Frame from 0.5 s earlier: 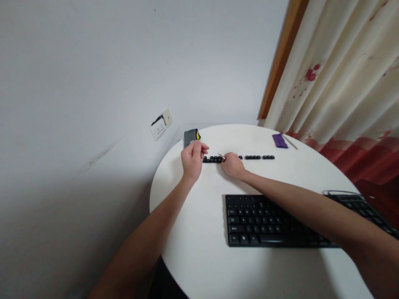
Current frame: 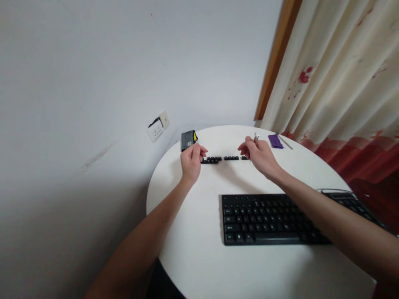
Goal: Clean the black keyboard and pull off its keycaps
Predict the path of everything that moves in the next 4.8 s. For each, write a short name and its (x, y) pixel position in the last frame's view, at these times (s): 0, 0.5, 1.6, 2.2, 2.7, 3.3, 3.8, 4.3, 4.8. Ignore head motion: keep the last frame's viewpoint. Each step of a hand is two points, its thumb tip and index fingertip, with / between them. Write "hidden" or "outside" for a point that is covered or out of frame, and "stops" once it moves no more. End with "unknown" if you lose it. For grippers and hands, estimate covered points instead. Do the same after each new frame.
wire keycap puller: (253, 145) (264, 187) (270, 190) (270, 189) (273, 186) (273, 189) (272, 192) (271, 191) (272, 188)
left hand: (199, 143)/(206, 152) (227, 161)/(229, 170) (244, 197)/(247, 197) (244, 196)/(247, 197) (243, 197)/(246, 197) (250, 190)/(254, 184) (249, 193)/(252, 187) (251, 195)/(254, 186) (251, 194)/(249, 187)
right hand: (245, 137)/(238, 151) (259, 178)/(258, 190) (261, 185)/(263, 199) (260, 186)/(262, 196) (260, 184)/(262, 192) (260, 181)/(258, 192) (258, 183)/(256, 193) (258, 182)/(257, 193) (259, 180)/(258, 191)

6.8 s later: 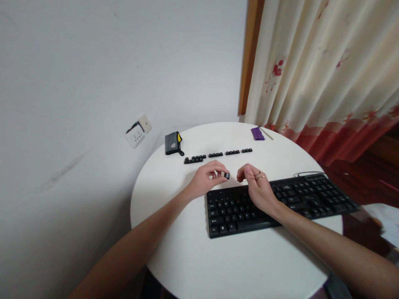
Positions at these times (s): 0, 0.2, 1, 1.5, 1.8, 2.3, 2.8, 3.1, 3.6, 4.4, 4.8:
wire keycap puller: (251, 176) (248, 176) (245, 180) (246, 175) (236, 162) (215, 160) (214, 159) (211, 158) (209, 156) (211, 154) (241, 146)
black keycap: (227, 175) (227, 176) (228, 178) (231, 173) (225, 166) (208, 165) (207, 164) (206, 161) stops
left hand: (229, 179)/(229, 175) (229, 180)/(229, 175) (229, 183)/(224, 180) (215, 163)/(218, 165) (184, 145)/(191, 149) (177, 144)/(185, 148) (178, 144)/(186, 148) (179, 144)/(188, 149) stops
right hand: (246, 167)/(240, 179) (240, 171)/(234, 173) (232, 183)/(229, 179) (234, 177)/(233, 173) (228, 169)/(228, 167) (212, 168)/(211, 167) (212, 167)/(212, 166) (210, 164)/(211, 164) (209, 163)/(210, 162) (208, 159)/(209, 162) (237, 128)/(230, 144)

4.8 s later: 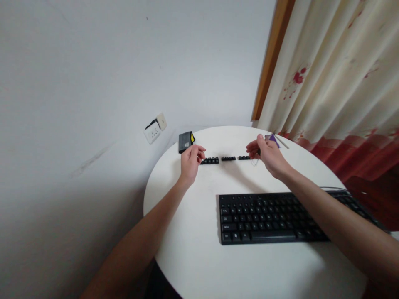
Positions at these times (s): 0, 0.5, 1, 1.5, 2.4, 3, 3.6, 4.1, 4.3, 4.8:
wire keycap puller: (259, 151) (273, 161) (267, 166) (265, 168) (259, 177) (251, 186) (254, 186) (255, 186) (256, 186) (259, 179)
black keyboard: (298, 218) (298, 218) (298, 218) (298, 218) (279, 215) stops
left hand: (198, 144)/(205, 151) (234, 178)/(234, 181) (242, 194)/(239, 198) (244, 201)/(244, 197) (227, 197)/(227, 196) (227, 196)/(227, 196) (227, 197)/(227, 196) (227, 197)/(226, 195) (226, 197)/(226, 195) (232, 187)/(234, 184)
right hand: (257, 133)/(247, 149) (282, 145)/(261, 159) (270, 150)/(257, 166) (266, 152)/(255, 168) (248, 177)/(251, 186) (238, 188)/(245, 197) (244, 191)/(248, 195) (243, 192)/(245, 193) (245, 192)/(246, 193) (245, 177)/(249, 182)

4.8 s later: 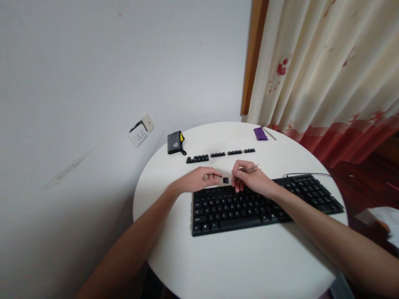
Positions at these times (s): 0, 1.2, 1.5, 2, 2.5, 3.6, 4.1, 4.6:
wire keycap puller: (243, 172) (241, 174) (242, 172) (242, 171) (241, 175) (239, 175) (225, 160) (220, 159)
black keycap: (226, 180) (224, 174) (223, 173) (222, 169) (222, 171) (224, 174) (218, 164) (214, 164)
left hand: (219, 182)/(223, 179) (225, 181)/(224, 173) (225, 180)/(226, 171) (223, 173)/(224, 167) (224, 175)/(223, 170) (224, 178)/(222, 173) (195, 147)/(200, 154) (191, 146)/(197, 154)
right hand: (230, 172)/(235, 176) (229, 169)/(232, 175) (230, 168)/(233, 173) (240, 159)/(237, 172) (233, 170)/(226, 170) (226, 178)/(225, 175) (220, 165)/(220, 164) (217, 165)/(218, 164)

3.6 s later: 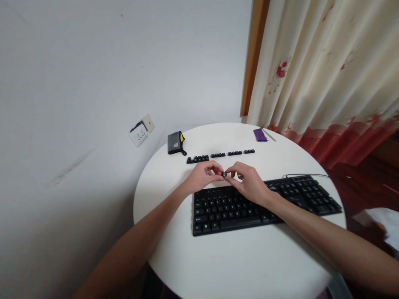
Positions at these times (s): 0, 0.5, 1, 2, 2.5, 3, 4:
wire keycap puller: (240, 176) (226, 161) (220, 160) (215, 157) (214, 157) (214, 157) (245, 158)
black keycap: (224, 174) (218, 165) (215, 164) (211, 161) stops
left hand: (225, 179)/(223, 174) (196, 148)/(201, 154) (192, 147)/(198, 155) (189, 146)/(195, 154) (190, 147)/(196, 155) (192, 148)/(197, 156) (177, 144)/(183, 150)
right hand: (227, 179)/(226, 176) (220, 166)/(220, 165) (217, 166)/(218, 164) (215, 161)/(217, 161) (215, 161)/(216, 160) (214, 161)/(216, 160) (244, 144)/(234, 158)

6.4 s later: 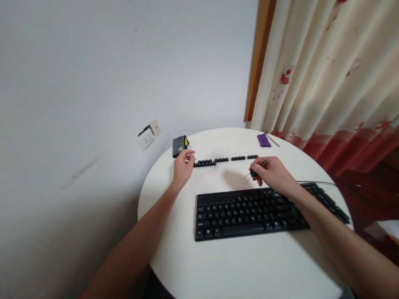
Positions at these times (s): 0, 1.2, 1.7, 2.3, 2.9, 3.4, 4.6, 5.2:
wire keycap puller: (254, 172) (246, 184) (246, 183) (248, 178) (248, 180) (247, 178) (243, 182) (227, 162)
black keycap: hidden hidden hidden hidden (231, 181) (229, 179) (228, 180) (222, 165)
left hand: (194, 156)/(196, 154) (215, 167)/(218, 167) (215, 168)/(219, 168) (215, 167)/(218, 168) (232, 185)/(235, 178) (232, 187)/(230, 179) (232, 184)/(227, 178) (182, 150)/(200, 158)
right hand: (251, 166)/(251, 173) (242, 187)/(243, 192) (240, 186)/(240, 191) (241, 183)/(242, 186) (237, 172)/(239, 179) (237, 171)/(238, 178) (231, 182)/(230, 180) (224, 165)/(225, 166)

